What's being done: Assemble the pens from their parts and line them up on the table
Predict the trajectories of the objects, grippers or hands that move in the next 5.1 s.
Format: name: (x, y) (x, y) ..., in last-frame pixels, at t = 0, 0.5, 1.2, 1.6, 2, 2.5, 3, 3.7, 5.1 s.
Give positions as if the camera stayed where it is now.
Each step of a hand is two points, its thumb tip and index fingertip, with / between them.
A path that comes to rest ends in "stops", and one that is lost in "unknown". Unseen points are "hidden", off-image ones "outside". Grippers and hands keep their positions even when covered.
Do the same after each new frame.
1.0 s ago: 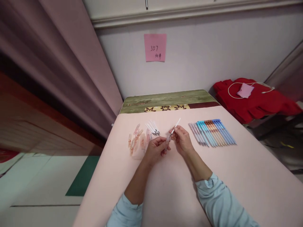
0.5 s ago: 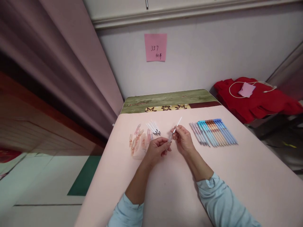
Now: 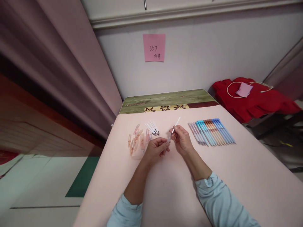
white pen refill: (176, 125) (169, 131) (155, 134) (159, 131) (163, 130) (161, 133) stops
translucent grey-pink pen barrel: (169, 141) (166, 140) (160, 138) (163, 135) (166, 134) (165, 138) stops
left hand: (170, 143)/(169, 144) (168, 142)/(168, 142) (160, 137)/(159, 138) (118, 137)/(118, 136) (131, 145)/(130, 145) (138, 154)/(139, 155) (144, 152)/(143, 157) (135, 139)/(136, 140) (134, 142)/(141, 137)
right hand: (174, 127)/(174, 130) (168, 133)/(167, 134) (160, 141)/(160, 138) (163, 136)/(162, 136) (166, 135)/(165, 135) (164, 138)/(164, 138) stops

